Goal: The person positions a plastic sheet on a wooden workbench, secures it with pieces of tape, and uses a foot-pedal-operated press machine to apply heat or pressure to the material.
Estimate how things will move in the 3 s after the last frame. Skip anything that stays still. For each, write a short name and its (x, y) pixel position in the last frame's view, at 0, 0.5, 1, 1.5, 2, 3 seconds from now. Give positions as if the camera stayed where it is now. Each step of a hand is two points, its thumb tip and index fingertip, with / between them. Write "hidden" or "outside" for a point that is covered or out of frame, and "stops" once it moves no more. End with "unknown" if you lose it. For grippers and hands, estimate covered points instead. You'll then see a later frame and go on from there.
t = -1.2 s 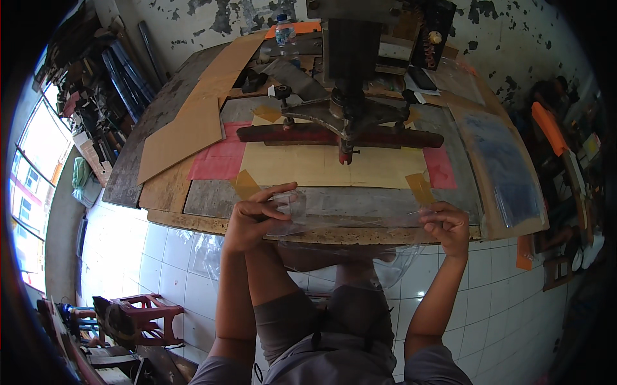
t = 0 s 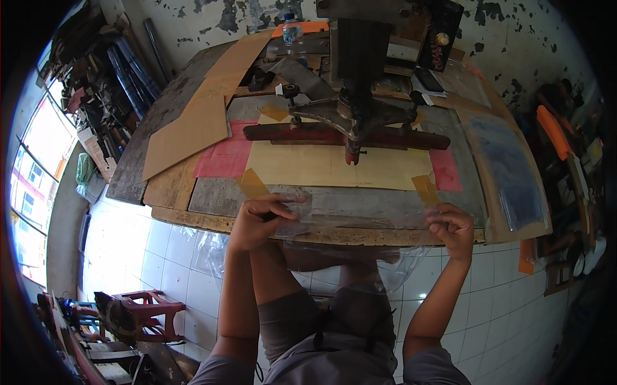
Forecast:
left hand: (282, 223)/(295, 217) (283, 223)/(295, 217) (285, 220)/(291, 215) (291, 215)/(291, 206) (291, 208)/(289, 206) (292, 208)/(288, 191)
right hand: (430, 228)/(430, 218) (431, 227)/(430, 219) (431, 227)/(431, 218) (433, 220)/(432, 215) (433, 213)/(432, 211) (438, 209)/(438, 194)

